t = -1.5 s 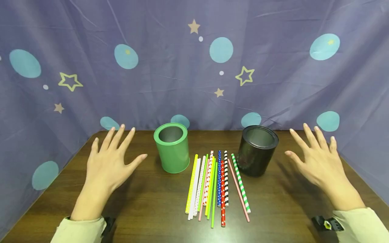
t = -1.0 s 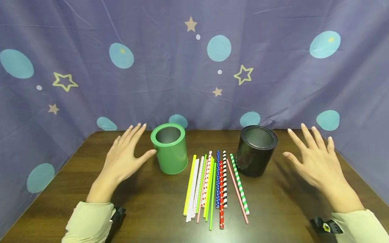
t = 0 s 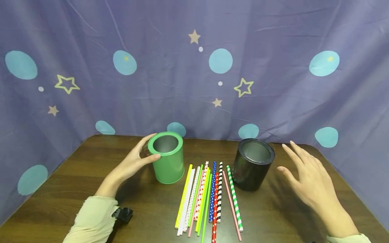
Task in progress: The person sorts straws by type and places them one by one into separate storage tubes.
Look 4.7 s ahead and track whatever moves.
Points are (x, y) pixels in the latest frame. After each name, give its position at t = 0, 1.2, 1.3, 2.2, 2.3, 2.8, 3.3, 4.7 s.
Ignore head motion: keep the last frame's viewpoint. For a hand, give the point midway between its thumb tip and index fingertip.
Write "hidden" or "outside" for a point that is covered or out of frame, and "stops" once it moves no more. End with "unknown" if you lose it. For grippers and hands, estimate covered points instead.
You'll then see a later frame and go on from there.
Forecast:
green and white striped straw: (235, 197) (235, 197) (235, 197) (233, 195) (234, 196) (234, 193) (231, 185) (204, 136)
right hand: (276, 155) (243, 187) (241, 190) (229, 197) (230, 199) (231, 199) (226, 189) (194, 145)

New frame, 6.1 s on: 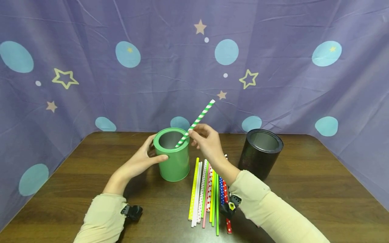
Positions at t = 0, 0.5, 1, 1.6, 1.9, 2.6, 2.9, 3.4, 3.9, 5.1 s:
green and white striped straw: (195, 124) (195, 127) (184, 137) stops
black and white striped straw: (229, 190) (229, 190) (229, 190) (229, 190) (229, 190) (229, 190) (229, 190) (228, 183) (230, 183) (234, 183)
right hand: (186, 130) (186, 132) (187, 132) (201, 147) (212, 158) (225, 174) (226, 178) (223, 178) (225, 180) (228, 179)

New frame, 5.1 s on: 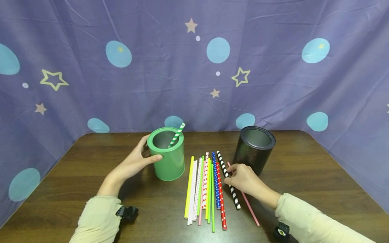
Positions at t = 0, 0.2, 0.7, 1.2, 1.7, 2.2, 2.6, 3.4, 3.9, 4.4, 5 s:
black and white striped straw: (229, 180) (229, 180) (227, 170) (214, 151) (205, 134) (198, 120) (194, 121) (190, 126) (179, 137) stops
right hand: (223, 177) (224, 176) (222, 167) (211, 151) (200, 136) (191, 123) (185, 123) (180, 129) (179, 129) (187, 123) (204, 133)

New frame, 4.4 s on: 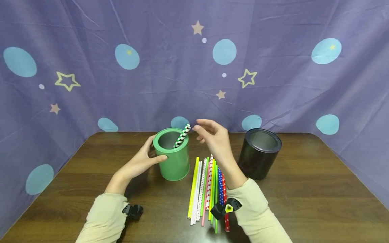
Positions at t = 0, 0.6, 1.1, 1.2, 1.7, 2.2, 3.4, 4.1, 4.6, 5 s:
red straw with white dots: (225, 196) (225, 196) (225, 196) (225, 196) (225, 196) (225, 198) (237, 202) (229, 187) (227, 168) (220, 147)
right hand: (192, 124) (209, 134) (220, 152) (220, 155) (215, 171) (218, 180) (225, 183) (224, 167) (228, 153) (224, 132)

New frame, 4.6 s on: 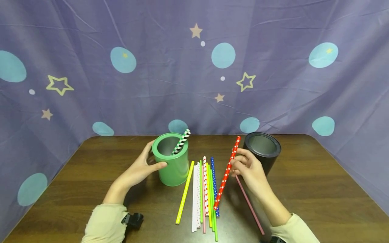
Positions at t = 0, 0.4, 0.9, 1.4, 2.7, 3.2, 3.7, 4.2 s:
red straw with white dots: (227, 172) (220, 152) (208, 132) (203, 135) (178, 148) stops
right hand: (228, 157) (224, 138) (214, 126) (206, 131) (199, 137) (203, 146) (205, 159) (208, 166)

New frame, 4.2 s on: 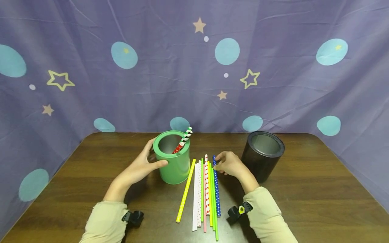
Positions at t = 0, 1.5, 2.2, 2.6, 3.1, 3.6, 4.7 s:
blue straw with white dots: (217, 186) (223, 176) (213, 157) (213, 146) (205, 137) (200, 138) (175, 146)
right hand: (210, 164) (213, 151) (216, 134) (222, 125) (221, 127) (212, 130) (200, 135)

